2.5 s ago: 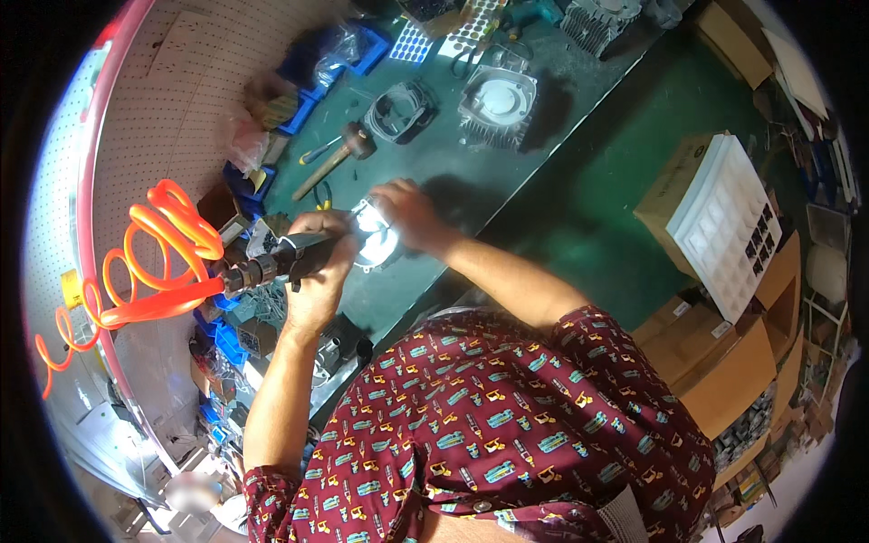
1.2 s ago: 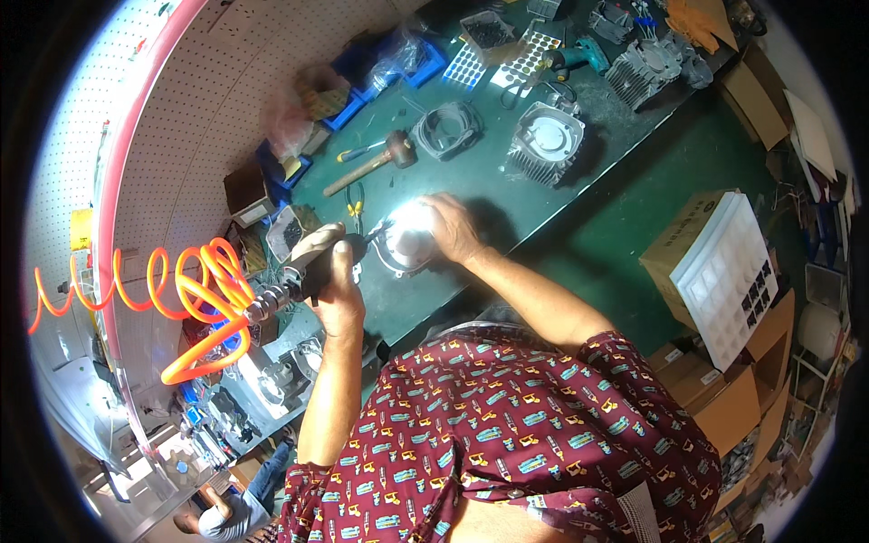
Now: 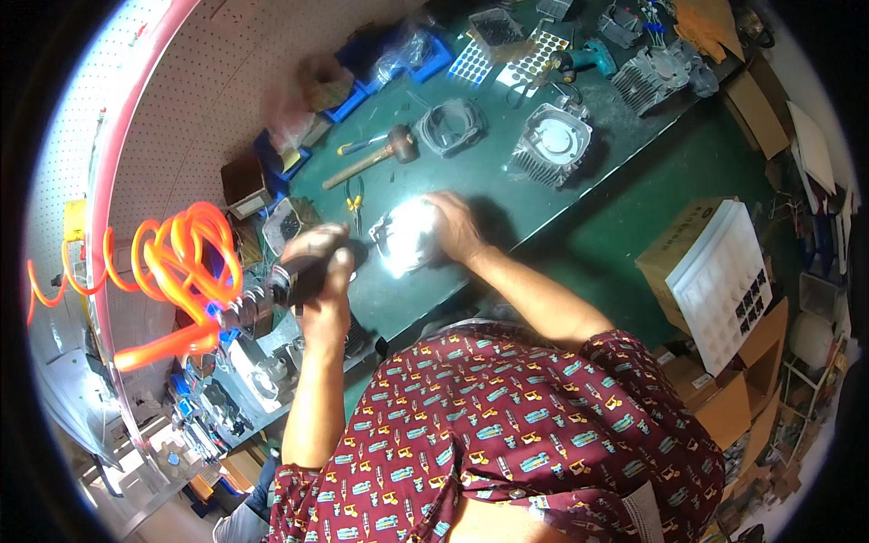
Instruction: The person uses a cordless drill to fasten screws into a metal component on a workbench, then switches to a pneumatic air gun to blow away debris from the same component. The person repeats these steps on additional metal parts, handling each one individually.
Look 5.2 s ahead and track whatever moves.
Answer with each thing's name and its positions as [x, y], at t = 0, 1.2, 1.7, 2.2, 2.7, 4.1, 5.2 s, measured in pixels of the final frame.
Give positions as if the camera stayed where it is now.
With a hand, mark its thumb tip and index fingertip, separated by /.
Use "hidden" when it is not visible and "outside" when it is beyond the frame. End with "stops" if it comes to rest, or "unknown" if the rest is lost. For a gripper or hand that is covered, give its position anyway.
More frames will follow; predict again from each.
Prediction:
black pneumatic screwdriver with orange coiled hose: [307, 276] [331, 334] [330, 346] [364, 329] [355, 297] [472, 167] [499, 136]
left hand: [346, 254]/[326, 241] [370, 306]/[351, 301] [379, 309]/[362, 303] [406, 305]/[390, 289] [398, 281]/[380, 267] [506, 149]/[490, 135] [537, 129]/[530, 118]
right hand: [432, 212]/[425, 200] [434, 210]/[426, 199] [433, 211]/[425, 200] [432, 214]/[423, 203] [435, 209]/[427, 198] [546, 125]/[537, 111] [542, 124]/[529, 111]

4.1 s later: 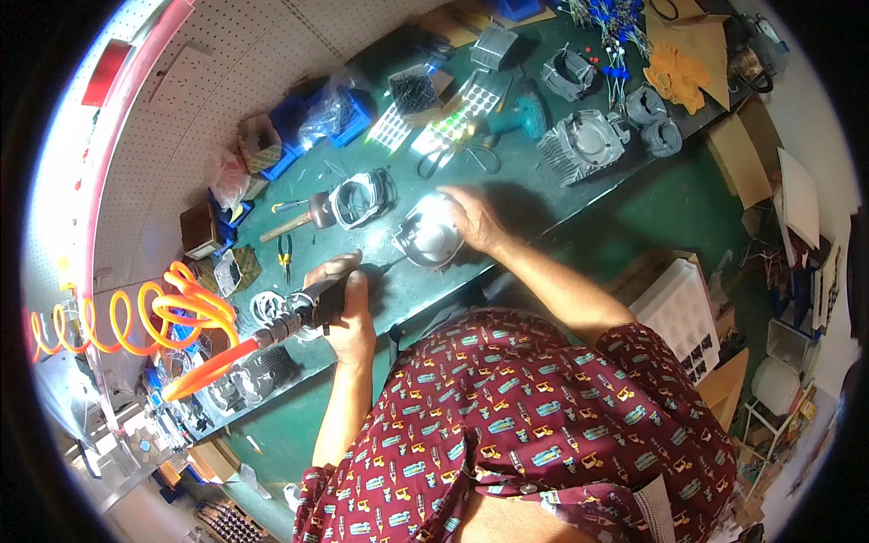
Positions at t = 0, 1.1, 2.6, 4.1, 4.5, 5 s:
black pneumatic screwdriver with orange coiled hose: [318, 303] [343, 271] [411, 234] [347, 223] [345, 217] [327, 258]
left hand: [356, 277]/[339, 267] [389, 254]/[378, 248] [452, 223]/[443, 202] [385, 211]/[378, 194] [390, 204]/[385, 196] [378, 229]/[363, 211]

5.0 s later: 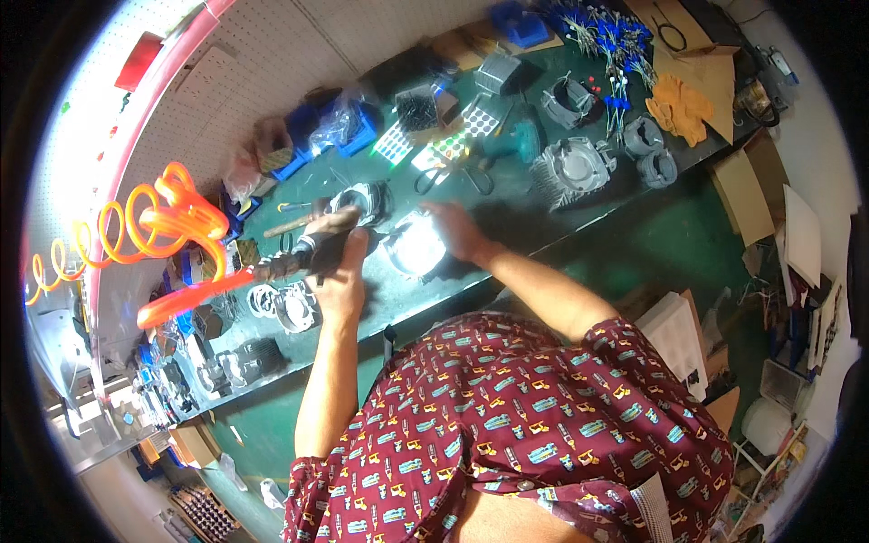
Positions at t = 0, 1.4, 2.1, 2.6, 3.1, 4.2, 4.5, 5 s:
black pneumatic screwdriver with orange coiled hose: [315, 255] [359, 289] [412, 205] [486, 166] [504, 164] [530, 147] [533, 145] [537, 144]
left hand: [362, 234]/[351, 217] [407, 270]/[395, 262] [462, 185]/[443, 163] [527, 157]/[514, 139] [540, 157]/[527, 138] [565, 153]/[563, 140] [569, 150]/[563, 137] [572, 149]/[567, 135]
right hand: [433, 221]/[421, 206] [423, 226]/[416, 211] [567, 193]/[564, 187] [584, 163]/[582, 146] [587, 162]/[581, 148] [579, 159]/[572, 144] stops

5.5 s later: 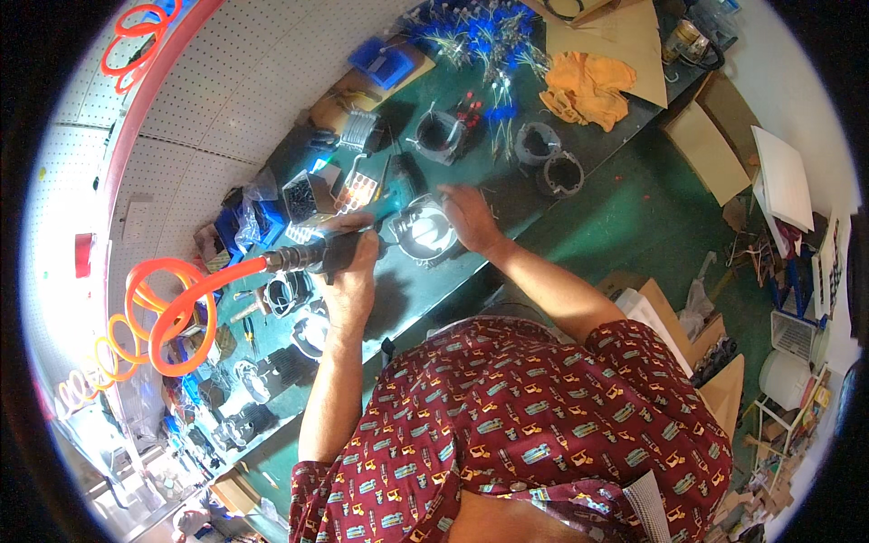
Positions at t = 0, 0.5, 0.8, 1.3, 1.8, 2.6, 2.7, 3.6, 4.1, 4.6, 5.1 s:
black pneumatic screwdriver with orange coiled hose: [327, 252] [326, 252] [307, 271] [356, 248] [419, 207] [395, 207] [381, 222] [363, 281] [379, 268] [333, 279] [328, 254]
left hand: [372, 236]/[363, 224] [372, 239]/[361, 231] [354, 240]/[339, 221] [404, 228]/[394, 215] [456, 213]/[454, 195] [442, 212]/[438, 191] [430, 218]/[424, 196] [410, 265]/[402, 246] [425, 257]/[417, 243] [389, 257]/[375, 236] [367, 227]/[352, 213]

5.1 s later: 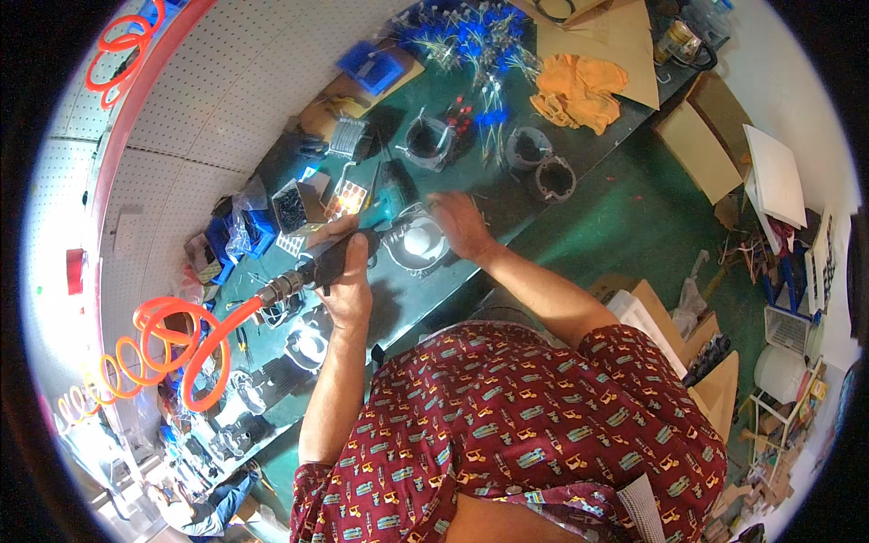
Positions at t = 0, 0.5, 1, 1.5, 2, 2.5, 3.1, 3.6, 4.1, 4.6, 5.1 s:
black pneumatic screwdriver with orange coiled hose: [320, 269] [321, 270] [340, 209] [336, 207] [327, 205] [344, 193] [345, 206] [328, 215] [263, 242] [327, 295] [330, 298]
left hand: [359, 240]/[343, 226] [363, 239]/[348, 226] [385, 207]/[382, 186] [381, 206]/[378, 195] [372, 203]/[363, 186] [365, 220]/[341, 202] [338, 231]/[335, 223] [375, 202]/[370, 187] [304, 216]/[292, 203] [375, 272]/[363, 261] [375, 274]/[364, 263]
right hand: [435, 215]/[430, 200] [436, 215]/[431, 200] [435, 215]/[430, 199] [435, 217]/[429, 199] [428, 222]/[431, 190] [373, 232]/[370, 198] [377, 241]/[367, 203] [433, 211]/[430, 195] stops

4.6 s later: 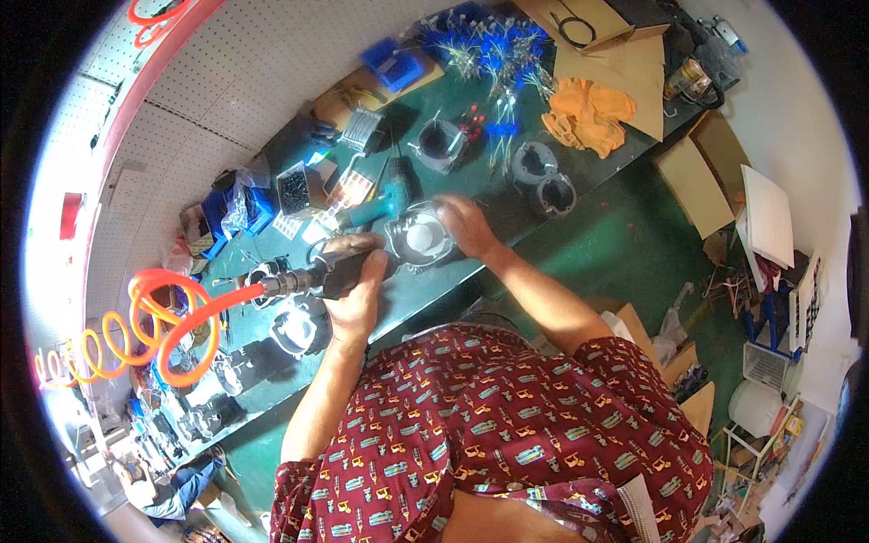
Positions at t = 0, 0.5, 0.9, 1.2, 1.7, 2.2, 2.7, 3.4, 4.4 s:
black pneumatic screwdriver with orange coiled hose: [329, 276] [332, 279] [389, 272] [289, 279] [284, 309] [280, 333] [287, 338] [285, 352] [219, 329]
left hand: [380, 258]/[370, 246] [380, 261]/[370, 248] [431, 272]/[426, 249] [362, 253]/[336, 227] [337, 281]/[318, 265] [325, 304]/[306, 292] [327, 309]/[311, 298] [314, 327]/[300, 322] [231, 309]/[229, 302]
right hand: [442, 212]/[438, 199] [443, 211]/[438, 199] [442, 211]/[438, 201] [441, 207]/[436, 199] [429, 244]/[423, 241] [436, 257]/[440, 251] [408, 220]/[403, 212] [431, 233]/[434, 226] [356, 241]/[361, 229]

